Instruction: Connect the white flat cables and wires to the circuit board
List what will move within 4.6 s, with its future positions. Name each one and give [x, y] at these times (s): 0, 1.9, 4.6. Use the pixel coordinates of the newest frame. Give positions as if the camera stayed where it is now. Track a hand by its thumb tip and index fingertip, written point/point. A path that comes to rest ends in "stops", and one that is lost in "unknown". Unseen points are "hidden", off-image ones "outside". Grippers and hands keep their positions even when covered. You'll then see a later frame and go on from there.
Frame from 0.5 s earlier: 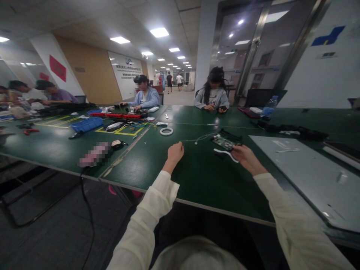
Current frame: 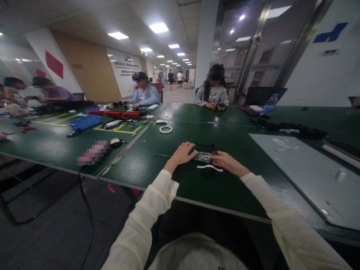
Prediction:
left hand: [197, 152]/[196, 146] [198, 157]/[197, 151] [198, 163]/[196, 151]

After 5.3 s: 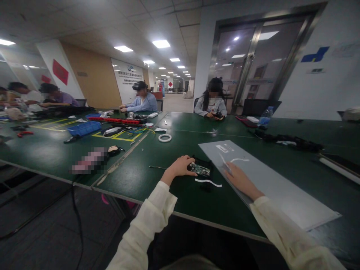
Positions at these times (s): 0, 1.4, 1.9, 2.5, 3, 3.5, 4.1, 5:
gray metal display panel: [259, 178] [244, 183] [241, 182] [232, 186] [231, 185] [230, 184] [230, 185] [226, 184]
white flat cable: [209, 181] [209, 181] [209, 181] [209, 181] [209, 181] [209, 181] [207, 196] [178, 153]
white flat cable: [240, 160] [255, 158] [278, 158] [250, 152] [247, 151] stops
white tape strip: [223, 160] [234, 151] [259, 149] [235, 148] [233, 148] [233, 149] [233, 149] [229, 147]
thin gray wire bundle: [158, 167] [157, 167] [158, 166] [159, 166] [160, 166] [165, 161] [181, 162] [181, 162]
left hand: [196, 177]/[196, 164] [194, 173]/[195, 159] [195, 174]/[196, 160] [196, 176]/[199, 162] [197, 173]/[198, 161] [200, 171]/[200, 160] [201, 199]/[198, 200] [179, 156]/[178, 156]
right hand: [226, 172]/[225, 164] [230, 166]/[234, 152] [249, 162]/[258, 150] [233, 161]/[235, 148] [231, 161]/[232, 148] [231, 161]/[232, 149] [231, 162]/[232, 149] [228, 161]/[230, 147]

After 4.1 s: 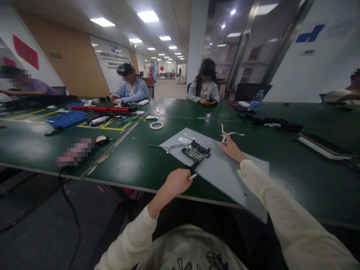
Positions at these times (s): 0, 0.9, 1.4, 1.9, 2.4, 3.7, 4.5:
circuit board in black bracket: [195, 153] [195, 153] [185, 162] [187, 164] [184, 162] [190, 158] [193, 156]
gray metal display panel: [218, 165] [215, 164] [201, 167] [200, 169] [196, 164] [191, 166] [191, 166]
white flat cable: [193, 176] [166, 138] [172, 149] [172, 156] [170, 156] [168, 154] [165, 153]
white flat cable: [236, 133] [236, 133] [213, 130] [231, 146] [222, 140] [213, 140] [213, 140]
white tape strip: [223, 132] [219, 130] [201, 134] [209, 142] [204, 139] [205, 137] [201, 138]
thin gray wire bundle: [170, 148] [170, 148] [139, 168] [147, 168] [145, 174] [172, 159] [173, 157]
left hand: [190, 179]/[188, 181] [170, 142]/[169, 142] [174, 153]/[171, 152] [181, 162]/[175, 157] [180, 162]/[173, 155] [169, 157]/[170, 158] [168, 162]/[168, 158]
right hand: [220, 145]/[222, 132] [217, 143]/[219, 130] [205, 147]/[202, 133] [214, 160]/[215, 144] [209, 157]/[208, 141] [201, 163]/[204, 138] [198, 164]/[200, 139]

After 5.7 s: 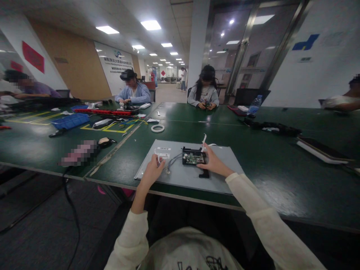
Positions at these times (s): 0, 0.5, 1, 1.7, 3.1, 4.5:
white flat cable: [159, 160] [159, 159] [167, 158] hidden [197, 150] [198, 144]
white tape strip: [204, 140] [205, 142] [205, 141] [201, 141] [210, 134] [213, 135]
left hand: [164, 161]/[161, 162] [164, 160]/[161, 162] [174, 167]/[169, 160] [169, 165]/[166, 160] [195, 152]/[195, 155] [189, 148]/[192, 145]
right hand: [199, 166]/[204, 143] [201, 167]/[206, 144] [200, 166]/[205, 144] [196, 164]/[202, 143] [202, 147]/[207, 137] [202, 148]/[211, 139]

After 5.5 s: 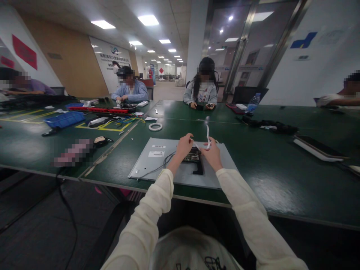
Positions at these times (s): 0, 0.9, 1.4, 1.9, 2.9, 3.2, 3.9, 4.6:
white tape strip: [208, 134] [206, 136] [205, 136] [201, 135] [200, 137] [208, 134] [200, 138] [202, 136]
left hand: [193, 141]/[194, 137] [189, 145]/[193, 140] [192, 149]/[196, 145] [193, 150]/[195, 148] [193, 151]/[194, 149] [193, 151]/[193, 146] [192, 145]/[193, 142] [199, 143]/[196, 147]
right hand: [200, 148]/[207, 138] [200, 149]/[206, 139] [200, 149]/[205, 139] [200, 149]/[203, 140] [204, 153]/[202, 144] [205, 147]/[206, 140] [203, 147]/[201, 145] [202, 148]/[201, 142]

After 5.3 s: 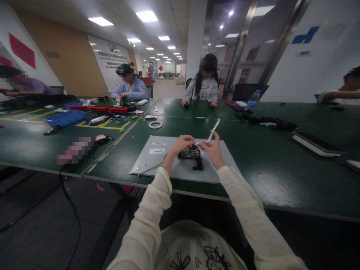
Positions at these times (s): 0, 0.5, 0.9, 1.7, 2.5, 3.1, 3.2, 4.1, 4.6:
white flat cable: [198, 146] [197, 146] [198, 154] [199, 161] [199, 162] [197, 164] stops
white tape strip: [214, 130] [213, 130] [214, 134] [214, 141] [208, 142] [210, 138] [210, 138] [193, 145] [170, 153]
thin gray wire bundle: [161, 161] [161, 161] [161, 161] [161, 161] [161, 161] [161, 161] [161, 161] [167, 155] [162, 156]
left hand: [196, 142]/[195, 144] [194, 146]/[191, 149] [195, 153]/[192, 158] [196, 160]/[193, 163] [196, 162]/[194, 163] [190, 163]/[187, 164] [188, 163]/[185, 164] [168, 157]/[168, 153] [165, 158]/[167, 153]
right hand: [201, 143]/[212, 132] [201, 144]/[212, 133] [203, 152]/[212, 139] [205, 160]/[213, 145] [203, 162]/[209, 145] [208, 163]/[214, 145] [210, 162]/[214, 145] [195, 150]/[193, 144] [172, 153]/[169, 152]

